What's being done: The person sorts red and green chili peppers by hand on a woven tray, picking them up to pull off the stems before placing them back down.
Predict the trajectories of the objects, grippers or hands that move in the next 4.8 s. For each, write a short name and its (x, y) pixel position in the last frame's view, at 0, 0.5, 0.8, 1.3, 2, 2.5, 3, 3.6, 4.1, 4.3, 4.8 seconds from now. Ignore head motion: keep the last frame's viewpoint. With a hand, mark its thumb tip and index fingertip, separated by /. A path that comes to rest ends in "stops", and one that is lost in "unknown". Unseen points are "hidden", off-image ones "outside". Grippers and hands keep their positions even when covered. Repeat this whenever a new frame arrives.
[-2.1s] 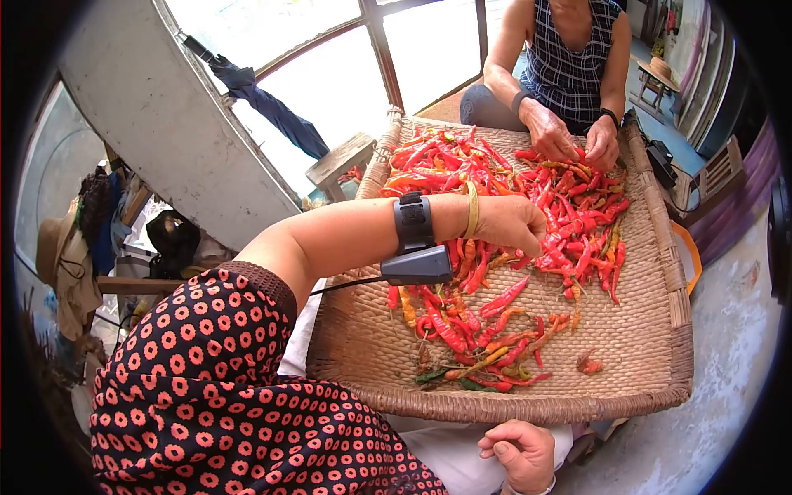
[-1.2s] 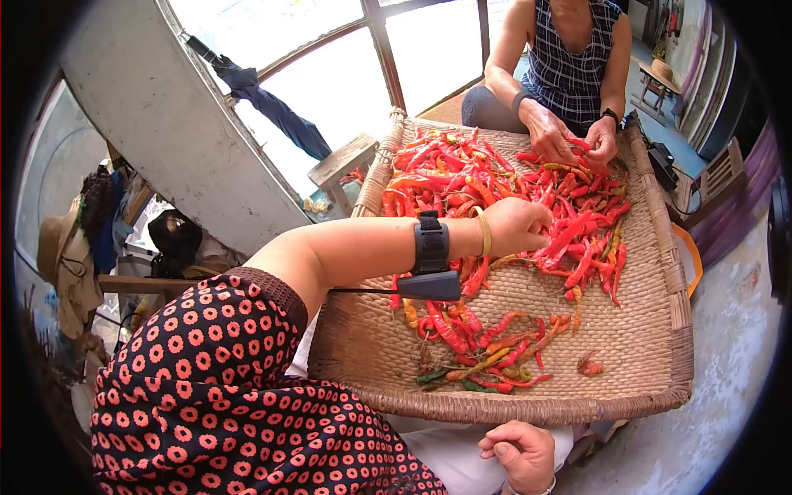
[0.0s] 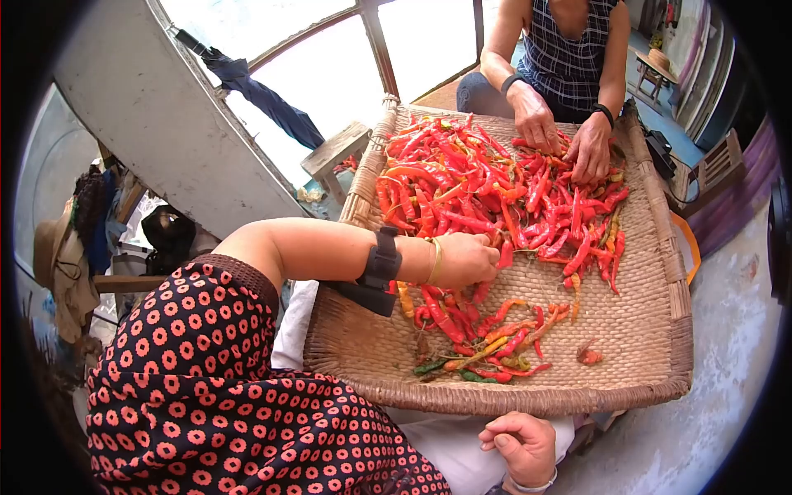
left hand: (470, 283)/(477, 279) (504, 302)/(514, 295) (518, 293)/(529, 284) (474, 298)/(486, 280) (551, 274)/(552, 269) (562, 235)/(564, 237) (486, 291)/(486, 274) (506, 281)/(502, 266) (548, 177)/(546, 177) (520, 249)/(522, 237) (546, 245)/(546, 236)

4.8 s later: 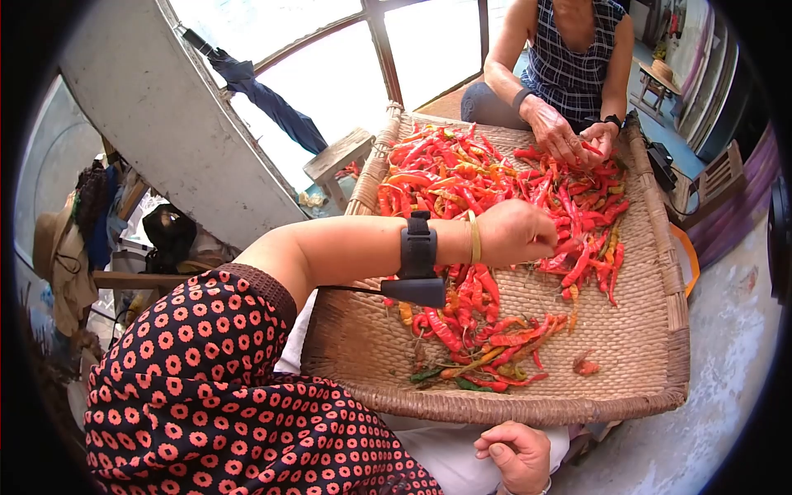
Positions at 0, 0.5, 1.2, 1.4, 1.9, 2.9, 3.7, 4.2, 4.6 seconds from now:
orange-red chili pepper: (511, 339) (511, 339) (511, 339) (532, 342) (580, 272) hidden hidden hidden hidden
left hand: (546, 257)/(545, 248) (478, 284)/(481, 276) (553, 286)/(563, 272) (512, 356)/(514, 335) (573, 262)/(571, 254) (556, 292)/(556, 270) (571, 278)/(565, 272) (490, 353)/(492, 350) (583, 287)/(599, 274)

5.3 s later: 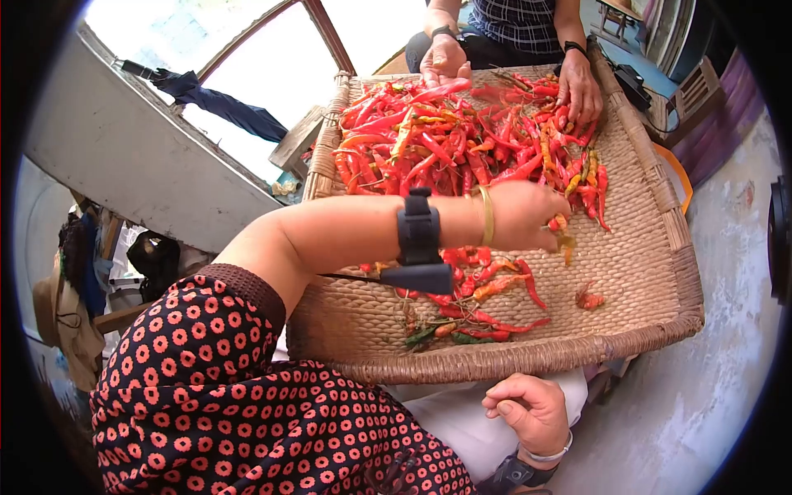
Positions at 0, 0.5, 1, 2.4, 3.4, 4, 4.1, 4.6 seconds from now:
slender red chili pepper: hidden hidden hidden hidden (452, 184) (481, 171) (495, 188) hidden
left hand: (549, 242)/(549, 226) (453, 186)/(460, 168) (432, 167)/(436, 162) (429, 115)/(447, 115) (449, 198)/(457, 192) (450, 218)/(436, 203) (444, 233)/(428, 215) (466, 268)/(484, 243)
right hand: (495, 405)/(490, 395) (468, 215)/(479, 214) (457, 212)/(455, 214) (462, 185)/(465, 200) (458, 188)/(466, 190) (507, 157)/(511, 151) (510, 151)/(519, 145) (472, 179)/(477, 175)

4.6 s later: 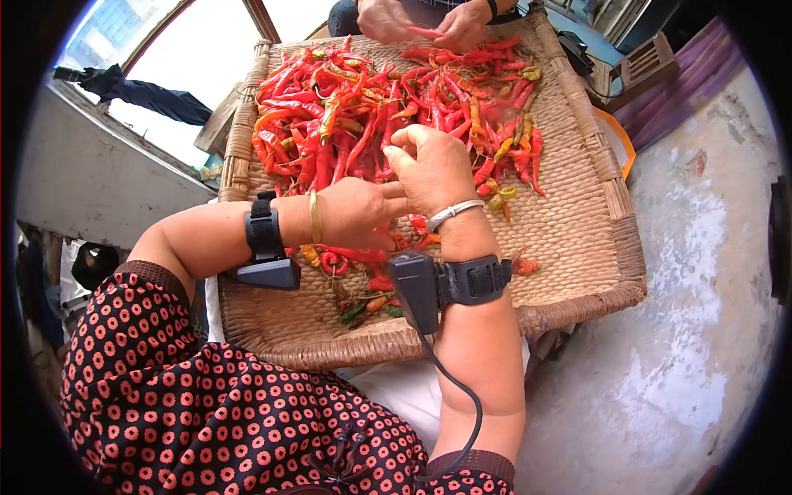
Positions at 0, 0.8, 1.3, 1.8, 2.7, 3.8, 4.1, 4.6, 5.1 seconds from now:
red chili pepper: hidden (376, 197) (371, 173) hidden hidden hidden hidden hidden hidden
long red chili pepper: hidden hidden hidden hidden (388, 154) (420, 108) hidden hidden hidden
red chili pepper: hidden hidden hidden hidden hidden hidden hidden (400, 186) (406, 164)
left hand: (391, 243)/(408, 216) (386, 217)/(391, 211) (386, 158)/(389, 153) (372, 188)/(371, 168) (373, 160)/(379, 148) (361, 201)/(362, 193) (359, 222)/(367, 197) (381, 198)/(385, 184) (377, 160)/(375, 151)
right hand: (389, 151)/(396, 146) (396, 142)/(401, 140) (387, 149)/(395, 144) (437, 103)/(451, 96) (367, 164)/(385, 144) (452, 103)/(455, 98) (401, 135)/(407, 124) (388, 155)/(396, 146) (398, 172)/(409, 163)

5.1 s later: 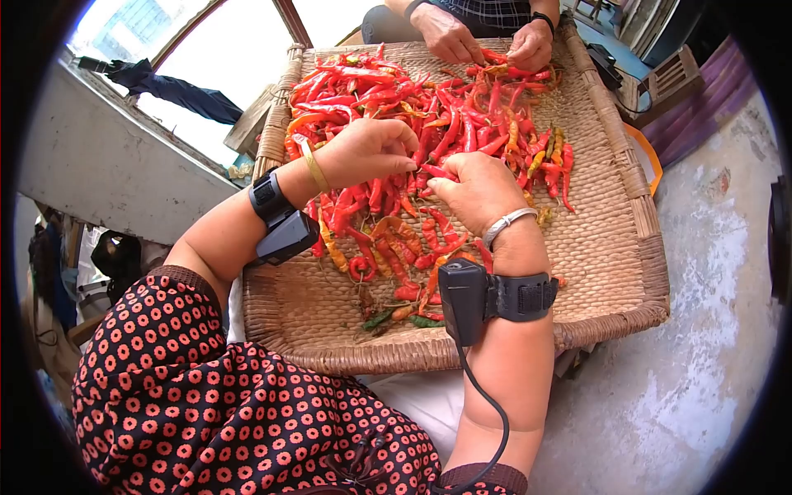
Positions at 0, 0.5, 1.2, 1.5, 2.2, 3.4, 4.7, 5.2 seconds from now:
left hand: (411, 168)/(410, 160) (392, 234)/(395, 206) (416, 199)/(420, 193) (378, 128)/(389, 71) (219, 182)/(253, 10) (427, 147)/(431, 146) (429, 232)/(435, 231) (425, 176)/(429, 167)
right hand: (433, 182)/(444, 174) (435, 151)/(441, 143) (421, 189)/(425, 172) (432, 170)/(437, 158) (438, 183)/(445, 179) (416, 163)/(422, 147) (436, 154)/(447, 148) (428, 176)/(436, 175)

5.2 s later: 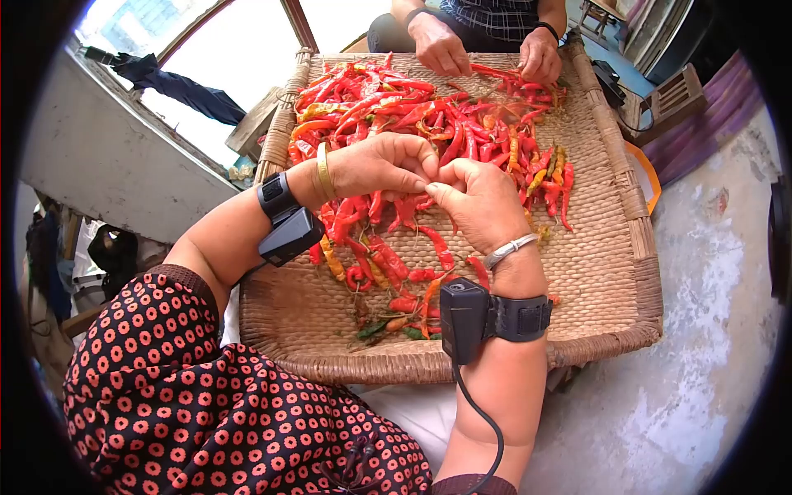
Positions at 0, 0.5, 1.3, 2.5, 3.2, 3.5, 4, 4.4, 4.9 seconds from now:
curved red chili pepper: (423, 200) (448, 170) hidden hidden hidden hidden hidden hidden hidden
red chili pepper: (437, 244) (437, 244) (437, 244) (437, 244) (437, 244) (440, 243) (456, 246) (455, 223) (448, 189)
left hand: (427, 188)/(431, 179) (428, 182)/(426, 197) (424, 190)/(426, 178) (417, 211)/(432, 199) (420, 202)/(426, 185) (417, 283)/(418, 256) (427, 246)/(432, 238) (432, 204)/(435, 199) (423, 166)/(421, 163)
right hand: (429, 188)/(438, 186) (474, 148)/(473, 143) (454, 174)/(456, 162) (449, 181)/(456, 169) (484, 150)/(495, 139) (466, 155)/(472, 151) (445, 178)/(450, 170) (432, 193)/(435, 182) (450, 201)/(459, 197)

